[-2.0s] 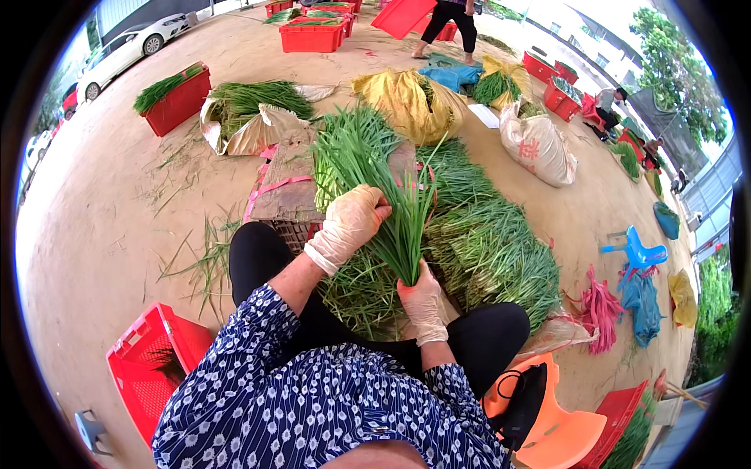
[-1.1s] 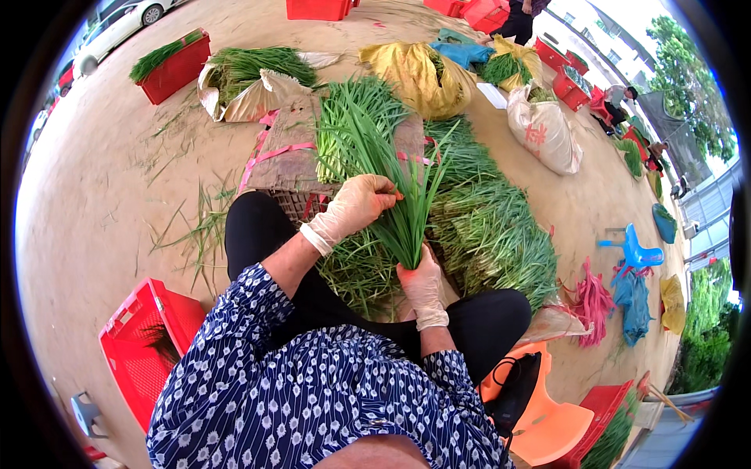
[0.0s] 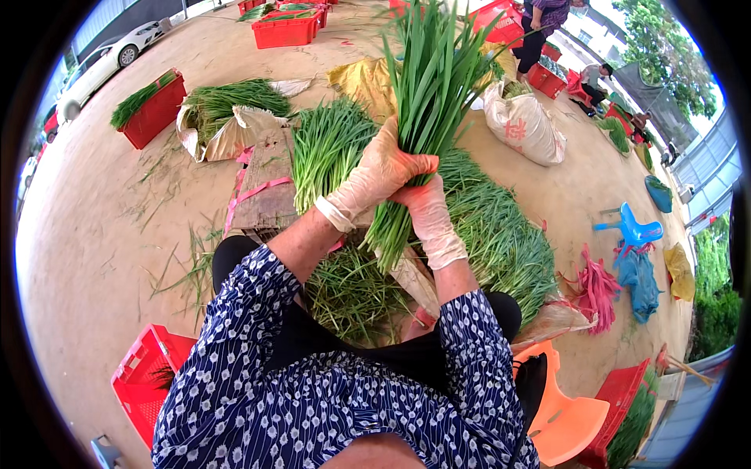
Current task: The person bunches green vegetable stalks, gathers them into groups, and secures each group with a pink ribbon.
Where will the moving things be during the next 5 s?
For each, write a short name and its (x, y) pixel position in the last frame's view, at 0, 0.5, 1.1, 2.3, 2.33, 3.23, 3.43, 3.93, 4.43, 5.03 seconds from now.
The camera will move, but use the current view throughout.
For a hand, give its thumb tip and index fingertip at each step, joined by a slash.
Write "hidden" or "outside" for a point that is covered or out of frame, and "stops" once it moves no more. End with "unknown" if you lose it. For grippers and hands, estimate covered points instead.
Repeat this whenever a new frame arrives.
bunch of green stalks: (420, 129) (417, 108) (340, 129) (352, 157) (352, 157) hidden hidden hidden hidden hidden
bunch of green stalks: hidden hidden hidden hidden hidden (518, 267) (523, 262) (538, 230) (522, 241) (495, 192)
left hand: (439, 163)/(419, 118) (429, 132)/(413, 103) (358, 152)/(321, 111) (339, 166)/(337, 127) (350, 165)/(349, 129) (493, 294)/(484, 285) (501, 274)/(498, 276) (514, 236)/(512, 243) (465, 256)/(469, 247) (425, 221)/(419, 179)
right hand: (397, 171)/(396, 150) (389, 153)/(393, 135) (332, 110)/(333, 108) (514, 223)/(512, 215) (518, 231)/(515, 223) (473, 298)/(478, 287) (496, 304)/(489, 300) (486, 284)/(487, 277) (524, 254)/(505, 232) (488, 191)/(482, 168)

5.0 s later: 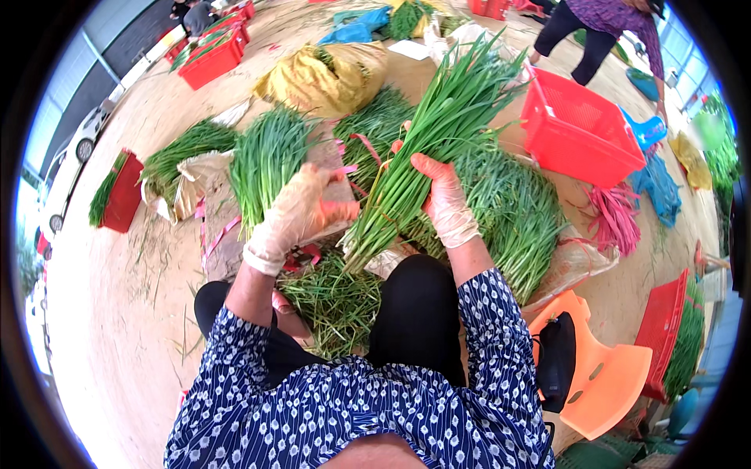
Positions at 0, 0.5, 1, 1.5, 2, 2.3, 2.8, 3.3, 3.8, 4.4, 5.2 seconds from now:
bunch of green stalks: (428, 152) (329, 115) (394, 149) (435, 173) (476, 208) (487, 210) (470, 222) (470, 210) (469, 202) (474, 223) (460, 225)
left hand: (356, 219)/(338, 173) (327, 157)/(319, 132) (320, 148)/(313, 140) (324, 223)/(322, 227) (362, 249)/(356, 247) (371, 237)/(368, 239) (332, 254)/(325, 227) (324, 266)/(333, 278) (365, 244)/(360, 241) (319, 271)/(311, 251) (331, 269)/(337, 258)
right hand: (414, 157)/(407, 129) (315, 175)/(313, 140) (389, 142)/(375, 103) (430, 172)/(428, 113) (480, 214)/(480, 157) (475, 216)/(478, 165) (500, 208)/(496, 166) (488, 187)/(489, 170) (456, 190)/(463, 166) (501, 206)/(498, 169) (494, 204)/(488, 171)

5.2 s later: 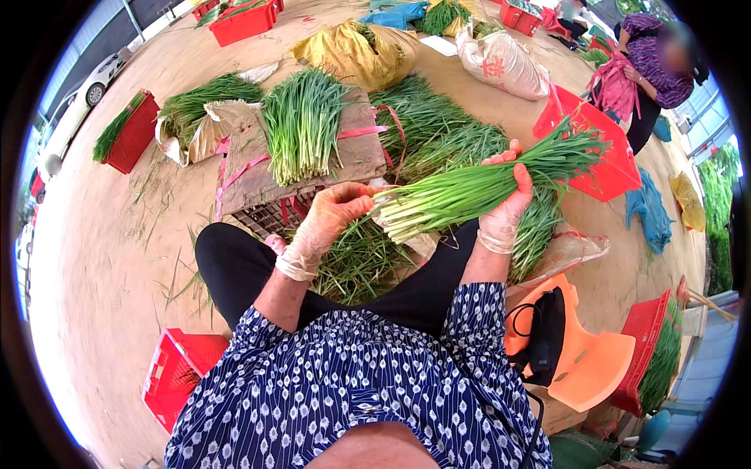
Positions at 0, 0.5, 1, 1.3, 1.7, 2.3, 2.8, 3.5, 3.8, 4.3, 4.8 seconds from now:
bunch of green stalks: (487, 184) (481, 181) (475, 175) (480, 176) (482, 168) (459, 172) (470, 177) (468, 176) (469, 171) (460, 178) (434, 182)
left hand: (368, 201)/(372, 195) (399, 215)/(404, 204) (378, 205)/(381, 199) (338, 208)/(338, 212) (400, 194)/(399, 199) (373, 209)/(373, 196) (353, 213)/(351, 206) (359, 230)/(359, 223) (380, 199)/(381, 203) (317, 238)/(309, 240) (391, 203)/(391, 202)
right hand: (519, 168)/(516, 144) (499, 165)/(492, 138) (487, 159)/(483, 138) (501, 157)/(502, 147) (472, 154)/(483, 145) (466, 156)/(461, 142) (475, 157)/(482, 155) (486, 157)/(490, 154) (460, 155)/(469, 155) (485, 162)/(480, 160) (456, 162)/(449, 163)

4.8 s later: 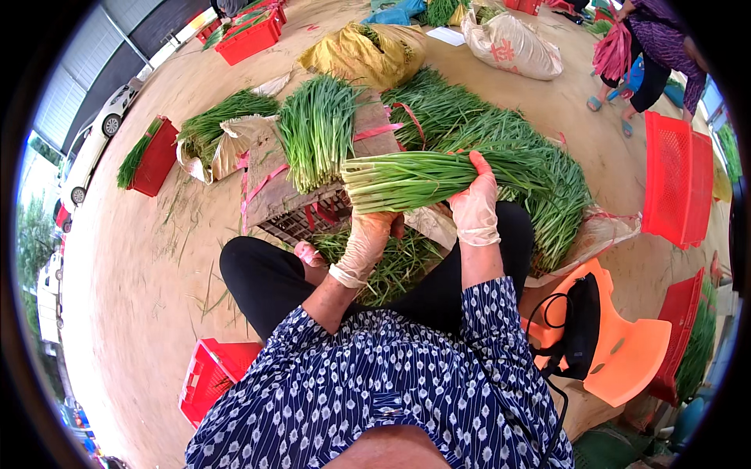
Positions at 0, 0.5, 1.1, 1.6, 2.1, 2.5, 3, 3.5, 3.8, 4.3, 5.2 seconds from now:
bunch of green stalks: (452, 175) (462, 171) (468, 168) (465, 165) (457, 169) (464, 163) (440, 167) (433, 163) (425, 158) stops
left hand: (407, 201)/(408, 200) (365, 270)/(367, 263) (389, 214)/(387, 202) (388, 191)/(393, 167) (386, 212)/(394, 197) (389, 219)/(385, 224) (391, 205)/(389, 208) (390, 223)/(384, 219) (412, 161)/(408, 143) (415, 185)/(414, 177) (369, 142)/(385, 159)
right hand: (472, 151)/(465, 153) (491, 147)/(485, 146) (491, 146)/(490, 140) (478, 144)/(467, 133) (462, 151)/(451, 131) (454, 148)/(453, 135) (449, 148)/(425, 142) (411, 166)/(415, 151) (400, 174)/(407, 152) (394, 175)/(406, 160) (396, 178)/(405, 158)

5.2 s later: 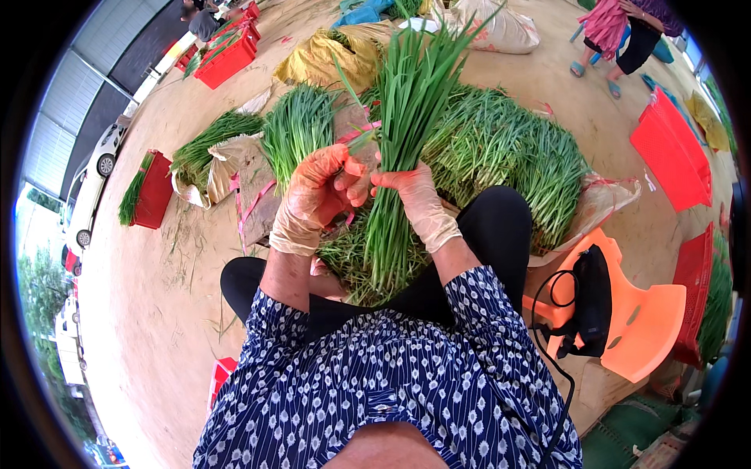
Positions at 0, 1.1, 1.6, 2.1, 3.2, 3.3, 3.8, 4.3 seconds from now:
bunch of green stalks: (401, 152) (433, 163) (449, 153) (452, 156) (467, 145) (461, 149) (456, 153) (455, 160)
left hand: (335, 149)/(355, 162) (371, 245)/(370, 230) (378, 232)/(376, 223) (385, 227)/(382, 217) (385, 257)/(385, 264) (380, 242)/(389, 244) (375, 238)/(381, 248) (362, 229)/(358, 223)
right hand: (377, 177)/(383, 157) (444, 139)/(440, 114) (455, 144)/(458, 106) (461, 141)/(464, 108) (450, 136)/(464, 116) (453, 136)/(463, 122) (457, 140)/(458, 131) (464, 140)/(466, 135)

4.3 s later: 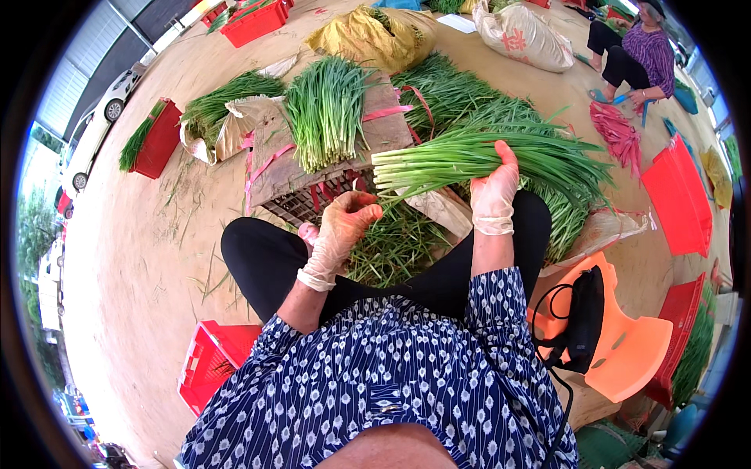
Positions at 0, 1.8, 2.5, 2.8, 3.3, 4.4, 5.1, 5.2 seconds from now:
bunch of green stalks: (483, 158) (492, 153) (488, 152) (480, 161) (484, 164) (497, 181) (503, 196) (506, 198)
left hand: (381, 208)/(376, 202) (404, 268)/(407, 259) (428, 249)/(415, 255) (400, 208)/(393, 170) (376, 231)/(367, 227) (418, 228)/(430, 210) (427, 249)/(427, 251) (409, 250)/(408, 256)
right hand: (497, 141)/(498, 137) (512, 144)/(515, 121) (488, 144)/(490, 115) (493, 141)/(484, 118) (498, 141)/(494, 125) (536, 173)/(518, 134) (537, 151)/(532, 136) (545, 156)/(542, 143)

